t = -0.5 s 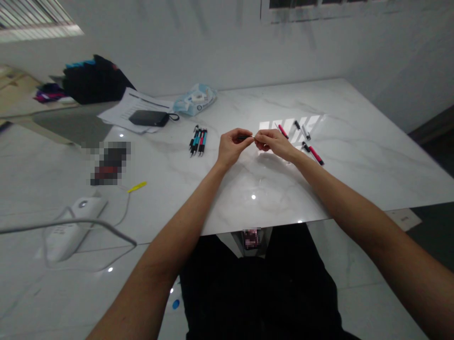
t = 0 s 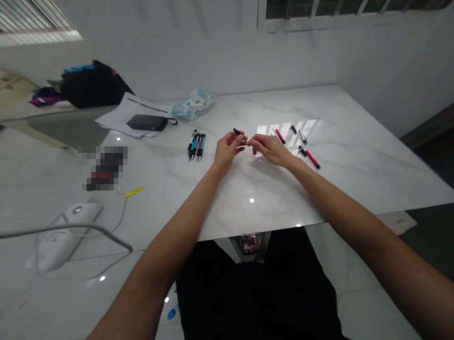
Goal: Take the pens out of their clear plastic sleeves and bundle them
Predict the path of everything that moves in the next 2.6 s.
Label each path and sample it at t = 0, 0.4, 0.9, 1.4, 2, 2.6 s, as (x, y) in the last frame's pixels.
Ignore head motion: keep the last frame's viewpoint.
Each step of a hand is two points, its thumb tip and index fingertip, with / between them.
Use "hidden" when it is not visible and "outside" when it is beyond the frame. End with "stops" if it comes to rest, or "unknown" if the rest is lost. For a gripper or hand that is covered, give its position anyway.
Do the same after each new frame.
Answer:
black pen: (240, 135) (238, 135) (238, 135) (239, 139) (242, 141) (246, 150)
pink and black pen: (280, 136) (280, 136) (276, 127) (242, 142) (245, 143) (249, 148)
left hand: (247, 134)/(244, 135) (244, 137)/(242, 136) (246, 137)/(242, 137) (247, 139)/(247, 140) (250, 142)/(249, 141) (254, 150)/(255, 149)
right hand: (249, 139)/(250, 147) (284, 140)/(271, 118) (279, 140)/(267, 120) (257, 144)/(251, 124) (271, 134)/(271, 136) (256, 138)/(256, 136)

